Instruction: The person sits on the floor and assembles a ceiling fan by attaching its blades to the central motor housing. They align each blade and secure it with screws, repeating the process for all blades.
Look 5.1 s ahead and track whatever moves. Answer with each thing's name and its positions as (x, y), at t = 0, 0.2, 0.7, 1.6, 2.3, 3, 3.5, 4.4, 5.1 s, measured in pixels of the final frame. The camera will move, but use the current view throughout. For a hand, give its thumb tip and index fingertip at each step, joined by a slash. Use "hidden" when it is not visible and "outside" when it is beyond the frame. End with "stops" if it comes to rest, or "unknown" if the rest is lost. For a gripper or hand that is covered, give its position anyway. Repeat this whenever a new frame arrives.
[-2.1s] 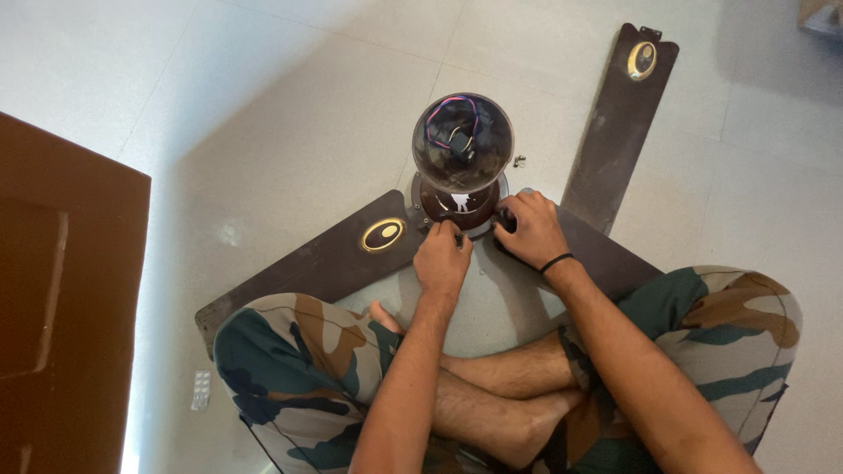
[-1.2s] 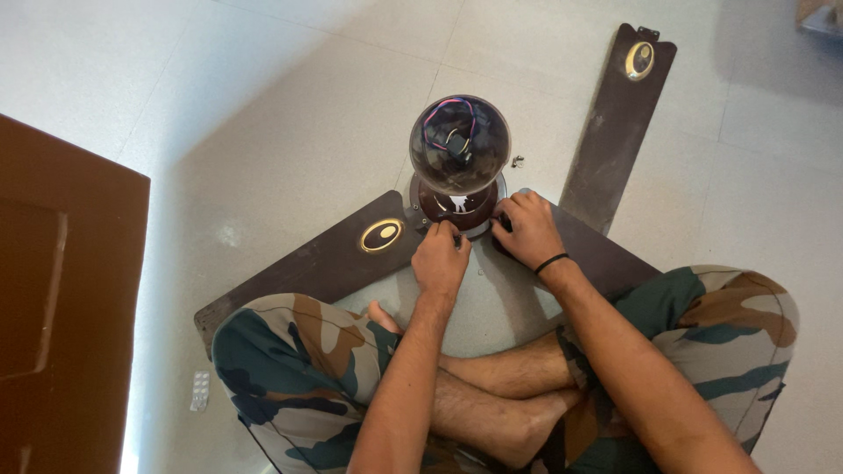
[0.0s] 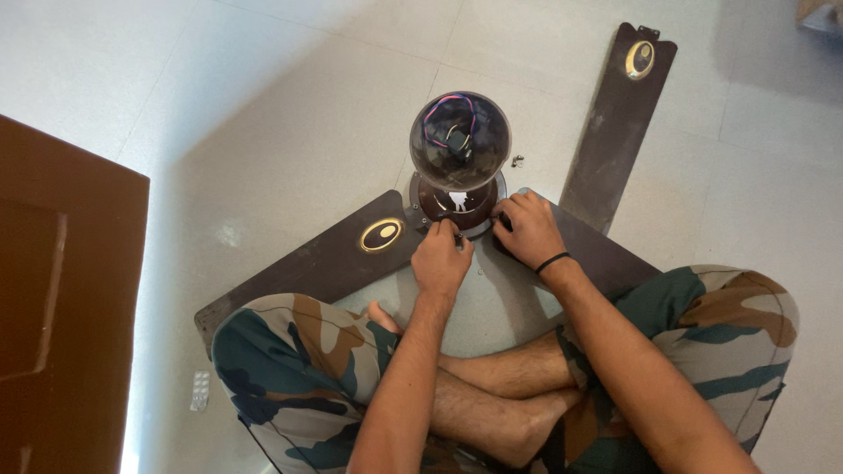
left hand: (465, 239)/(455, 235) (465, 240)/(454, 232) (462, 240)/(454, 232) (462, 240)/(454, 232) (466, 237)/(455, 233) (465, 238)/(458, 236) (463, 243)/(458, 233) (425, 228)/(408, 207) (425, 226)/(410, 206)
right hand: (494, 222)/(497, 217) (493, 223)/(496, 218) (493, 221)/(498, 216) (497, 221)/(499, 217) (496, 222)/(500, 218) (495, 222)/(500, 217) (494, 227)/(497, 216) (460, 239)/(457, 230) (458, 237)/(460, 228)

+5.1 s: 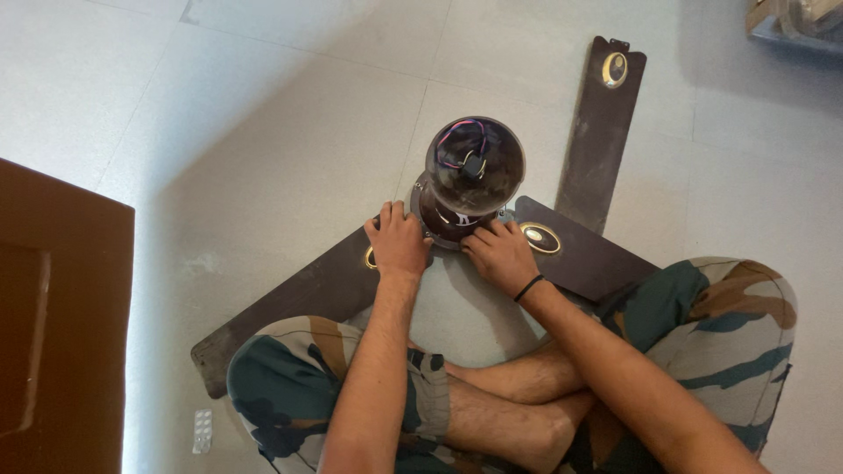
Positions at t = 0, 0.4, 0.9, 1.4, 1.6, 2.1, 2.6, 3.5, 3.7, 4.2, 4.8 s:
right hand: (466, 251)/(467, 243) (465, 250)/(466, 241) (463, 249)/(467, 241) (459, 246)/(468, 245) (460, 242)/(471, 242) (463, 243)/(471, 243) (477, 249)/(472, 245) (482, 245)/(475, 240) (485, 250)/(474, 240) (474, 246)/(475, 238) (478, 239)/(477, 239)

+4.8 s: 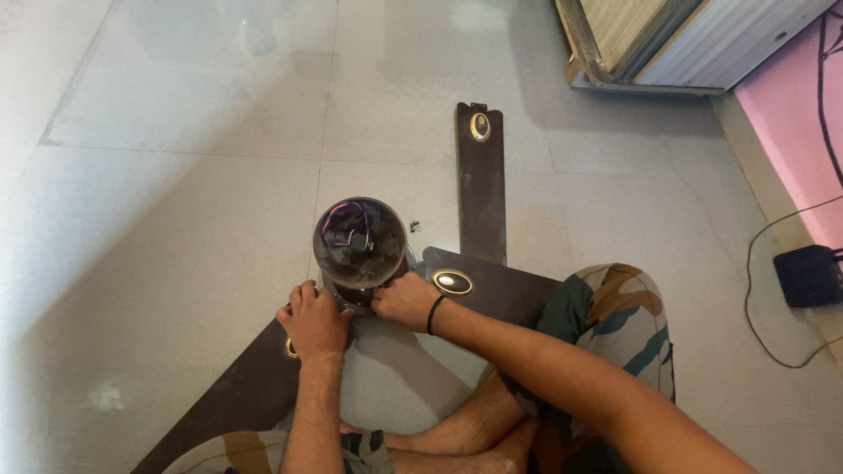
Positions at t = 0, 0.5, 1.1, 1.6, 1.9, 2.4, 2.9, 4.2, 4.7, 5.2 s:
brown ceiling fan with two attached blades: (365, 287) (364, 283) (365, 284) (365, 275) (363, 270) (362, 268) (363, 263) (347, 268) stops
left hand: (349, 315)/(327, 299) (344, 315)/(322, 300) (345, 318)/(320, 303) (343, 314)/(313, 293) (340, 310)/(308, 291) (335, 340)/(303, 290) (328, 330)/(300, 291) (347, 332)/(284, 293) (342, 333)/(282, 296) (337, 331)/(282, 293)
right hand: (388, 305)/(387, 305) (390, 313)/(379, 309) (462, 331)/(445, 268) (460, 326)/(448, 263) (452, 323)/(449, 266) (450, 321)/(448, 267) (449, 321)/(449, 265) (355, 299)/(358, 290) (333, 302)/(340, 294) (334, 297)/(336, 292)

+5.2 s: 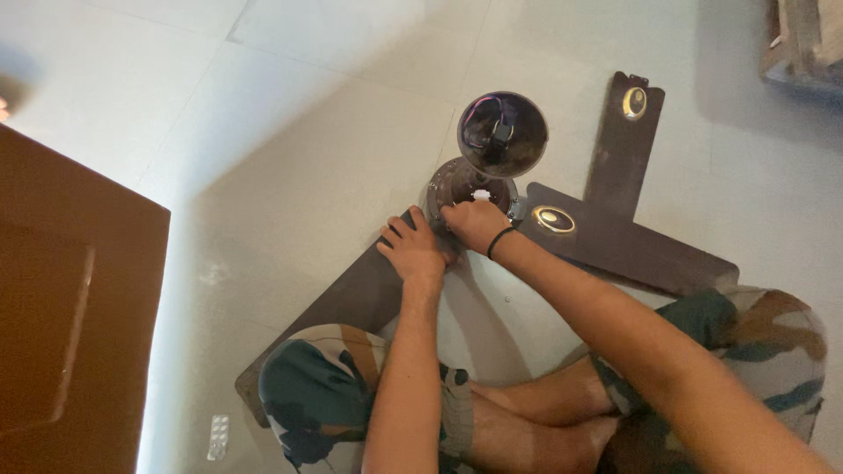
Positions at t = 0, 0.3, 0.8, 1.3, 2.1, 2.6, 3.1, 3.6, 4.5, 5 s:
right hand: (452, 224)/(455, 220) (454, 224)/(453, 221) (445, 230)/(448, 227) (443, 232)/(445, 226) (440, 220)/(439, 213) (440, 213)/(444, 213) (437, 216)/(438, 215) (458, 242)/(452, 226) (604, 298)/(611, 224) (594, 284)/(600, 215)

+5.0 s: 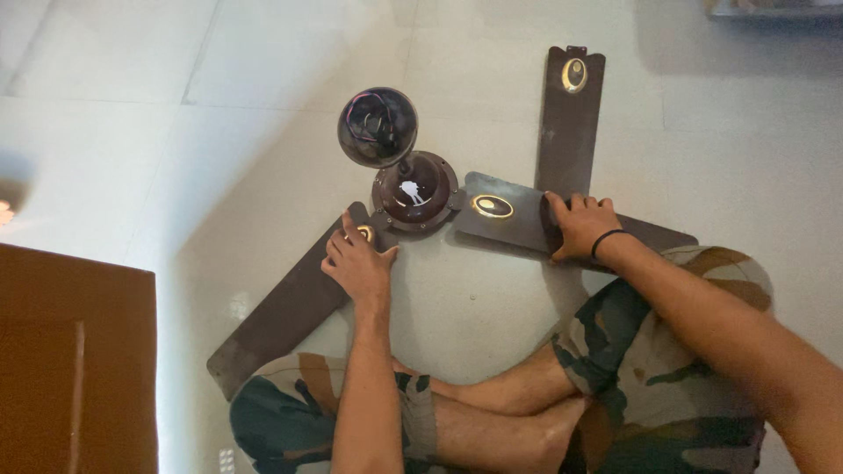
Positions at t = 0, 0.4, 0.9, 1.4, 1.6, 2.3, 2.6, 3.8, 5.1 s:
brown ceiling fan with two attached blades: (415, 192) (408, 189) (402, 181) (393, 173) (391, 174) (389, 173) (390, 173) (397, 170) (390, 163)
left hand: (399, 250)/(345, 215) (388, 249)/(349, 224) (474, 300)/(459, 289) (470, 303)/(465, 292) (469, 298)/(467, 290) (466, 299)/(462, 293) (452, 276)/(444, 274) (424, 273)/(414, 266) (444, 277)/(438, 270)
right hand: (555, 264)/(550, 194) (540, 267)/(543, 193) (527, 262)/(537, 190) (508, 267)/(524, 193) (510, 263)/(524, 192) (519, 239)/(532, 187) (527, 212)/(538, 202) (345, 276)/(348, 284) (348, 255)/(352, 265)

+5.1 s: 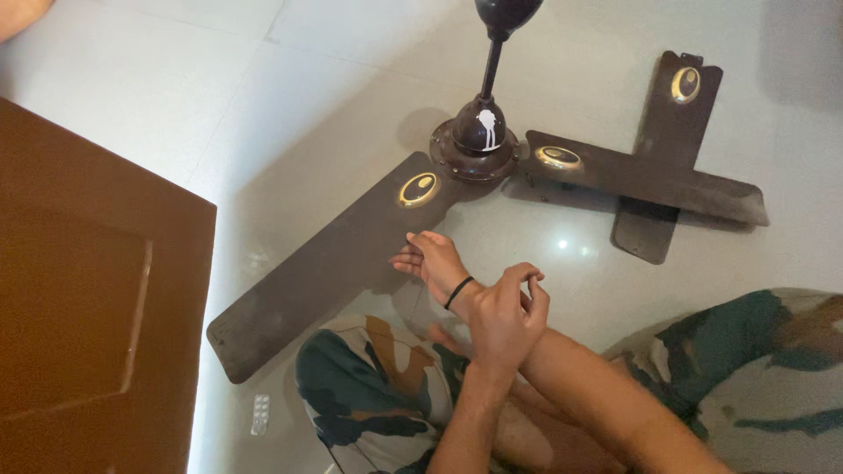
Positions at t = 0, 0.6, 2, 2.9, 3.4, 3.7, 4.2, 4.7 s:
brown ceiling fan with two attached blades: (476, 145) (474, 140) (509, 146) (511, 147) (505, 144) (503, 139) (504, 129) (503, 132)
left hand: (535, 278)/(532, 270) (551, 292)/(552, 283) (708, 455)/(713, 458) (536, 285)/(546, 286) (552, 285)/(562, 284) (572, 274)/(583, 273) (606, 262)/(617, 262) (601, 268)/(611, 267)
right hand: (411, 234)/(413, 245) (430, 233)/(428, 241) (551, 252)/(544, 263) (576, 244)/(571, 251) (578, 240)/(588, 247) (589, 222)/(597, 228) (620, 178)/(626, 188) (637, 156)/(644, 157)

